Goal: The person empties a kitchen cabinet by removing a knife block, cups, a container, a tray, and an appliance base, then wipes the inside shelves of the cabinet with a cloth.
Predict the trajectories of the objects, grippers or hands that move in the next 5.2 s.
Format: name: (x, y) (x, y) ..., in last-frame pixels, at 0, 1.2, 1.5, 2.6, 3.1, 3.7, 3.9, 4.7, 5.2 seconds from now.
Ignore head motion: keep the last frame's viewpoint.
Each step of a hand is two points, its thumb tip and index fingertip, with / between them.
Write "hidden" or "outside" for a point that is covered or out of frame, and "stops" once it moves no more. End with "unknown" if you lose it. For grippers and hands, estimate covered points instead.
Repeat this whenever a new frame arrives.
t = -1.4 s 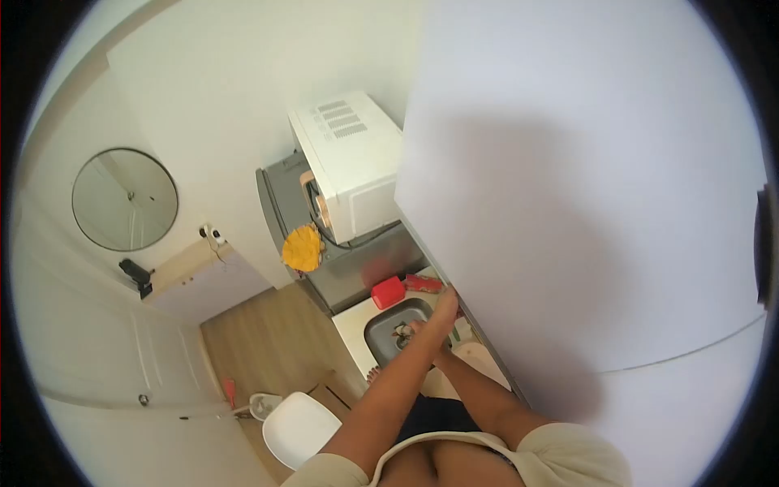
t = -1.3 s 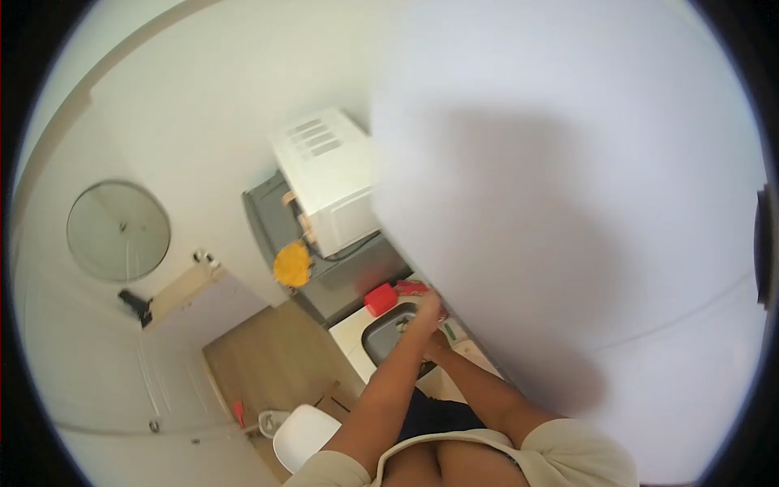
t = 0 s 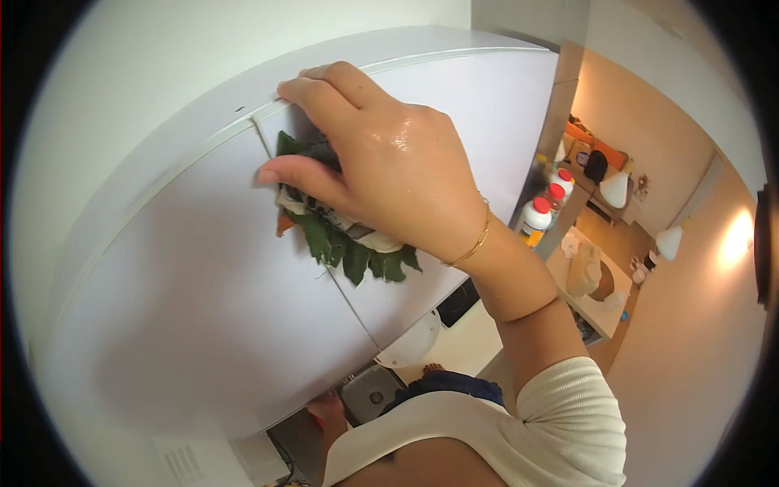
green patterned cloth: (341, 231) (664, 382) (710, 330) (509, 276) (467, 280) (467, 265) (468, 271) (468, 268) (460, 266)
lavender cabinet door: (469, 158) (596, 265) (611, 244) (615, 167) stops
left hand: (301, 391)/(308, 377) (298, 388)/(306, 375) (301, 386)/(306, 373) (415, 338)/(412, 325) (465, 286)/(463, 280) (464, 279)/(458, 271) (465, 281)/(458, 272) (466, 277)/(457, 269) (463, 271)/(454, 261)
right hand: (281, 175)/(314, 105) (673, 355)/(716, 373) (737, 289)/(756, 269) (515, 264)/(516, 264) (525, 204)/(522, 195) (509, 136)/(526, 111) (500, 101)/(503, 90) (536, 151)/(531, 157) (499, 169)/(534, 133)

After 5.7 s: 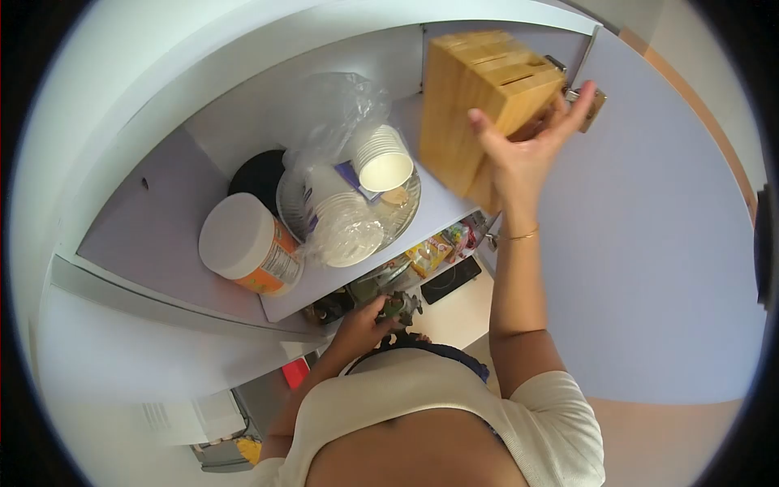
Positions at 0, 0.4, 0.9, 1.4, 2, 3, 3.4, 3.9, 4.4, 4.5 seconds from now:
green patterned cloth: (399, 309) (395, 309) (389, 309) (378, 319) (360, 336) (375, 321) (476, 292) (455, 281) (507, 270) (476, 286)
wooden knife block: (484, 112) (504, 129) (537, 164) (555, 195) (602, 228) (562, 285) (564, 297) (561, 315) (542, 305) (531, 307)
left hand: (397, 320)/(392, 301) (393, 320)/(387, 300) (389, 322)/(384, 301) (375, 333)/(373, 314) (356, 347)/(357, 329) (367, 315)/(374, 299) (464, 273)/(497, 245) (466, 244)/(479, 247) (521, 275)/(542, 251) (509, 279)/(525, 259)
right hand: (472, 116)/(582, 87) (486, 141)/(595, 120) (583, 184)/(649, 180) (631, 242)/(635, 195) (667, 344)/(704, 257) (605, 352)/(661, 290) (584, 365)/(655, 313) (598, 389)/(662, 324) (554, 370)/(633, 312) (518, 375)/(640, 317)

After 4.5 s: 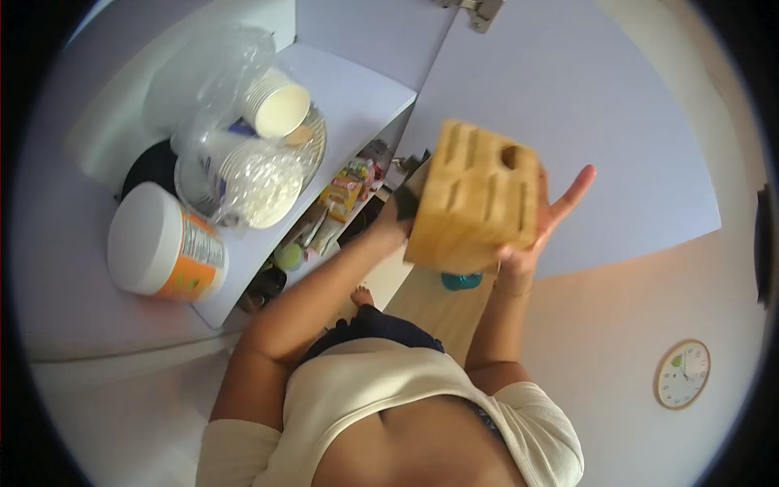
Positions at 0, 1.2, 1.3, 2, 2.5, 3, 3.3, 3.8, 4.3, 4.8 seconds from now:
green patterned cloth: (411, 195) (383, 247) (377, 238) (334, 250) (358, 268) (361, 277) (311, 308) (275, 379) (280, 427) (303, 420)
wooden knife block: (475, 197) (454, 226) (459, 222) (427, 272) (418, 279) (417, 286) (424, 276) (347, 299) (314, 321) (291, 369)
left hand: (445, 174)/(451, 155) (388, 235)/(399, 237) (382, 232)/(393, 229) (321, 252)/(336, 240) (346, 266)/(356, 248) (356, 270)/(374, 246) (304, 301)/(313, 287) (267, 370)/(268, 365) (260, 420)/(271, 420) (294, 435)/(292, 421)
right hand: (505, 250)/(587, 170) (500, 258)/(554, 193) (513, 259)/(553, 189) (476, 255)/(446, 239) (445, 268)/(415, 258) (447, 273)/(417, 264) (478, 263)/(461, 242) (377, 317)/(343, 276) (342, 316)/(298, 306) (311, 361)/(271, 361)

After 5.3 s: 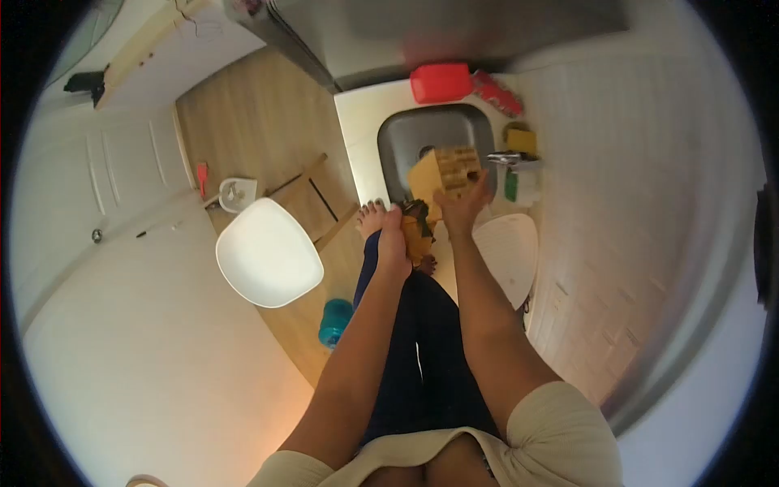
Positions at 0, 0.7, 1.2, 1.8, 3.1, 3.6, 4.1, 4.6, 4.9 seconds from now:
green patterned cloth: (415, 229) (399, 194) (415, 219) (389, 180) (423, 211) (383, 216) (360, 216) (345, 196) (348, 206)
wooden knife block: (446, 178) (426, 152) (446, 168) (436, 183) (436, 201) (394, 169) (366, 168) (366, 148) (368, 150)
left hand: (393, 203)/(399, 197) (389, 179)/(398, 184) (415, 193)/(412, 205) (388, 172)/(395, 170) (427, 220)/(419, 199) (381, 203)/(376, 208) (354, 204)/(350, 209) (354, 188)/(347, 189) (358, 186)/(352, 187)
right hand: (439, 193)/(489, 171) (414, 164)/(449, 151) (443, 186)/(478, 165) (475, 182)/(478, 167) (453, 208)/(447, 209) (407, 177)/(418, 162) (379, 176)/(387, 159) (376, 160)/(395, 134) (370, 136)/(373, 111)

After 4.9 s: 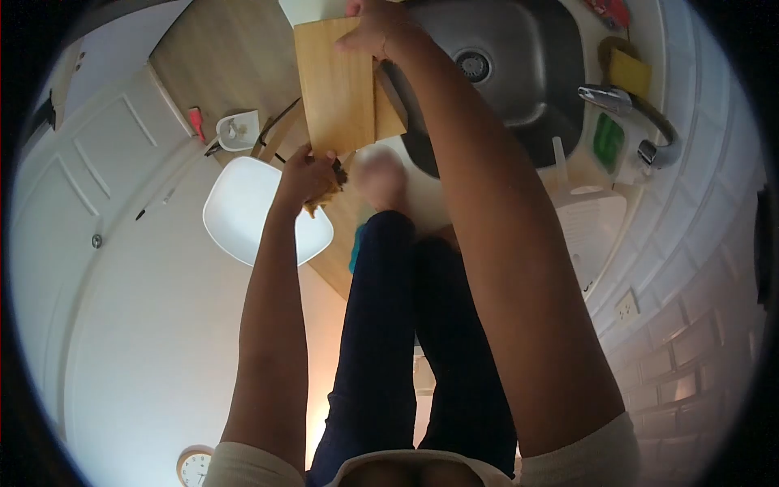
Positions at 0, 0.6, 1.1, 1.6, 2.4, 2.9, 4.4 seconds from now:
green patterned cloth: (325, 187) (304, 138) (302, 133) hidden hidden hidden hidden
wooden knife block: (344, 85) (326, 84) (322, 104) (338, 101) stops
left hand: (336, 153)/(330, 149) (278, 92)/(310, 95) (275, 102)/(295, 98) (304, 78)/(304, 92) stops
right hand: (341, 60)/(344, 11) (336, 94)/(368, 51) (340, 137)/(363, 77) (601, 99)/(603, 90) (434, 106)/(433, 98) (564, 81)/(557, 80) (468, 132)/(456, 130)

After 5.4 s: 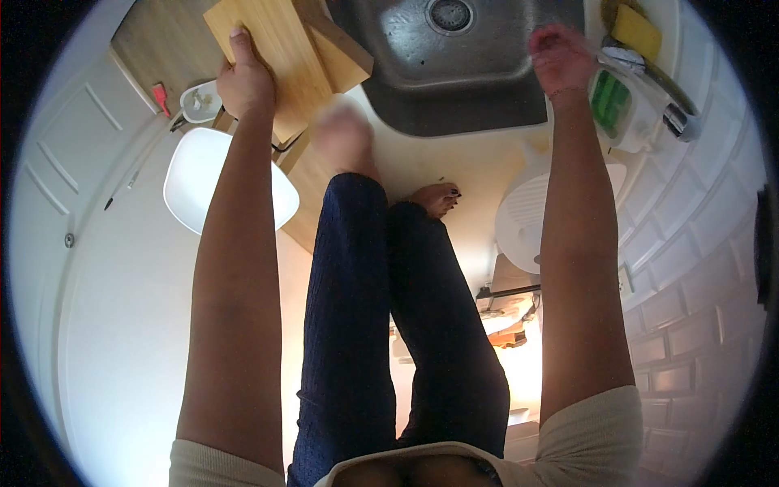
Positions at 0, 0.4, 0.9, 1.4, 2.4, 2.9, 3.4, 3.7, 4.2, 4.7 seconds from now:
green patterned cloth: hidden hidden hidden hidden (232, 92) (269, 131) (246, 200) (173, 336) hidden hidden
wooden knife block: (287, 61) (287, 54) (289, 50) (293, 53) (291, 58) (292, 66) (240, 143) outside hidden hidden
left hand: (236, 31)/(244, 48) (235, 31)/(251, 43) (230, 37)/(249, 39) (237, 32)/(252, 38) (223, 24)/(234, 36) (228, 61)/(269, 65) (357, 234)/(271, 189) (421, 430)/(367, 421) unknown
right hand: (561, 33)/(544, 28) (432, 84)/(433, 86) (432, 62)/(431, 57) (505, 22)/(498, 17) (497, 72)/(510, 50) (260, 60)/outside (265, 276)/(246, 106) outside unknown

